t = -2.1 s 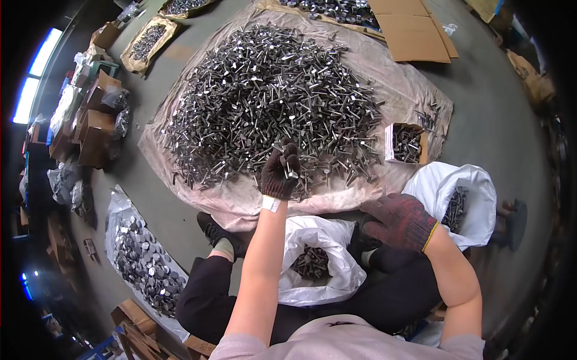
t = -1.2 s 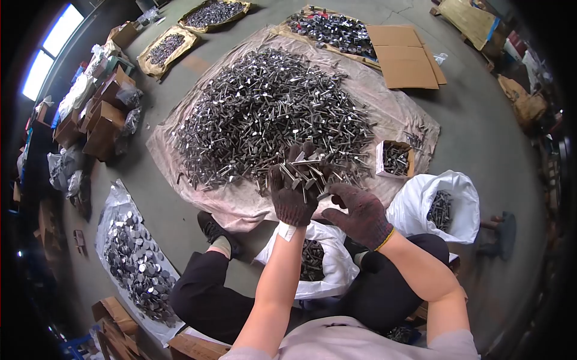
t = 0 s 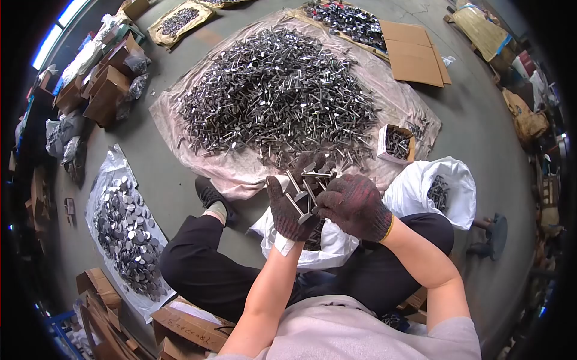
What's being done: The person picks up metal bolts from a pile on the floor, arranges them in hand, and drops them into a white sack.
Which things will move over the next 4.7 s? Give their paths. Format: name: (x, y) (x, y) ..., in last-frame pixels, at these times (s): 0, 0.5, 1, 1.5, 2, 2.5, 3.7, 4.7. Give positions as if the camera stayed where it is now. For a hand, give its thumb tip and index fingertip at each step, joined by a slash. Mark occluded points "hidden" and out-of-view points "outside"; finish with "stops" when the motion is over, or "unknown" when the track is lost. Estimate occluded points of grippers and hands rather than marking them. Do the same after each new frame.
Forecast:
handful of metal T-bolts: (307, 193) (307, 205) (306, 209) (303, 213) (302, 207) (301, 217) (293, 230) (329, 219)
left hand: (267, 175)/(306, 154) (262, 187)/(305, 165) (262, 191)/(303, 169) (264, 192)/(305, 173) (269, 192)/(308, 176) (263, 200)/(302, 182) (259, 214)/(299, 196) (285, 201)/(292, 180)
right hand: (322, 208)/(324, 199) (334, 195)/(335, 178) (345, 181)/(346, 173) (316, 213)/(318, 201) (305, 240)/(304, 232) (331, 211)/(330, 202) (307, 248)/(306, 239) (335, 185)/(305, 174)

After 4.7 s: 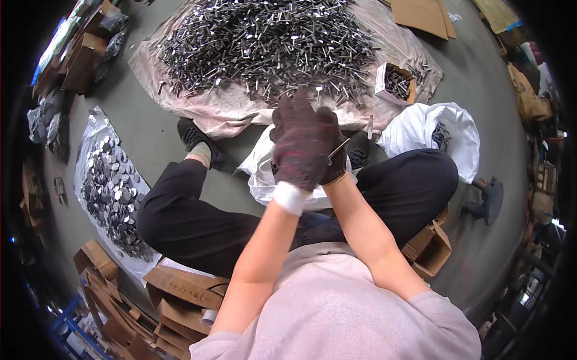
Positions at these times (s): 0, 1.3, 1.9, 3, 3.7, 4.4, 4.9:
left hand: (273, 126)/(281, 103) (233, 149)/(237, 143) (234, 147)/(239, 142) (233, 149)/(239, 141) (229, 110)/(228, 108) (303, 98)/(302, 76) (300, 99)/(300, 85)
right hand: (333, 109)/(297, 98) (356, 127)/(316, 121) (361, 128)/(316, 124) (360, 129)/(313, 131) (376, 82)/(362, 84) (364, 101)/(359, 86) (364, 107)/(356, 90)

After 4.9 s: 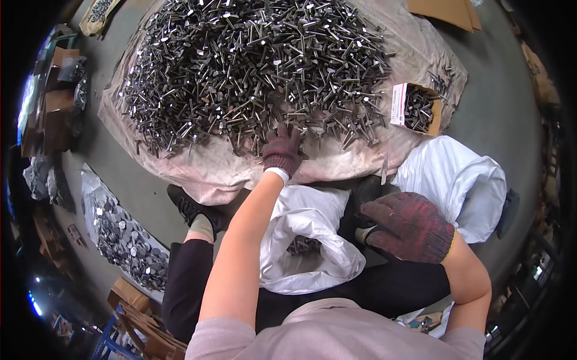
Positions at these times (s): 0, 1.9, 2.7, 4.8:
handful of metal T-bolts: hidden (330, 270) (332, 264) (303, 322)
left hand: (297, 154)/(294, 133) (333, 262)/(349, 246) (312, 248)/(350, 235) (262, 316)/(297, 298)
right hand: (375, 240)/(368, 208) (368, 238)/(336, 205) (340, 232)/(321, 216) (341, 289)/(324, 283)

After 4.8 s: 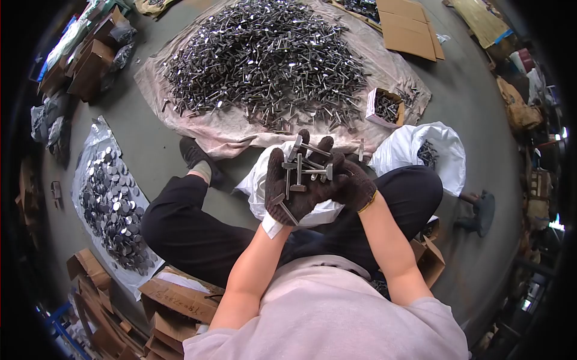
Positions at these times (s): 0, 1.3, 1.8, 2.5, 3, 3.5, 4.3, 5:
handful of metal T-bolts: (303, 171) (292, 186) (294, 190) (295, 192) (301, 208) (301, 208) (294, 197) (293, 194)
left hand: (271, 149)/(303, 130) (261, 164)/(290, 144) (265, 167)/(299, 150) (265, 169)/(301, 153) (283, 178)/(309, 169) (285, 179)/(312, 172) (274, 174)/(301, 163) (270, 174)/(297, 158)
right hand: (332, 160)/(318, 155) (328, 180)/(333, 165) (323, 187)/(325, 172) (320, 195)/(324, 184) (307, 183)/(307, 174) (301, 187)/(297, 177) (321, 189)/(323, 179) (322, 186)/(324, 185)

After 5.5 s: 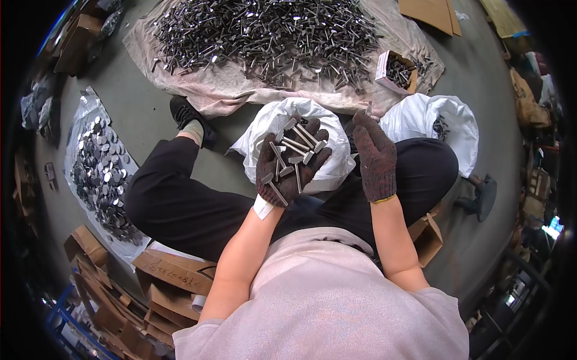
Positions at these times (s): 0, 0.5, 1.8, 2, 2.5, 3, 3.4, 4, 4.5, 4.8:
handful of metal T-bolts: (292, 156) (291, 132) (322, 132) (320, 135) (316, 139) (315, 140) (315, 143) (298, 144) hidden hidden
left hand: (267, 130)/(296, 114) (269, 120)/(293, 102) (246, 122)/(254, 116) (261, 130)/(263, 122) (284, 145)/(286, 133) (284, 146)/(285, 135) (283, 147)/(284, 138) (280, 149)/(278, 141) (236, 97)/(239, 92) (257, 73)/(253, 69)
right hand: (358, 128)/(353, 119) (291, 127)/(320, 97) (364, 111)/(318, 99) (365, 111)/(315, 101) (362, 115)/(306, 107) (360, 115)/(303, 111) (357, 116)/(304, 114) (317, 128)/(304, 130) (399, 70)/(381, 69) (365, 89)/(363, 74)

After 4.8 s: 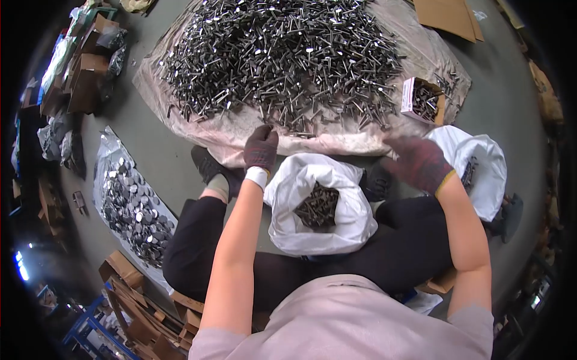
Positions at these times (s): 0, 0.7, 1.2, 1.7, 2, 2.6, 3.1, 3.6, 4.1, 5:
handful of metal T-bolts: hidden hidden (269, 104) (274, 111) (272, 114) (283, 87) (299, 88) (316, 116) (326, 194) (315, 222)
left hand: (273, 131)/(269, 125) (283, 107)/(271, 95) (297, 119)/(276, 94) (292, 118)/(271, 107) (268, 104)/(271, 103) (265, 72)/(275, 65) (266, 75)/(295, 57) (278, 98)/(305, 73) (275, 169)/(326, 140) (258, 206)/(309, 176)
right hand: (389, 161)/(387, 138) (391, 158)/(385, 130) (391, 158)/(386, 133) (393, 157)/(388, 130) (399, 160)/(393, 134) (398, 153)/(397, 129) (382, 171)/(383, 145) (368, 153)/(375, 125) (352, 190)/(363, 180) (346, 222)/(353, 211)

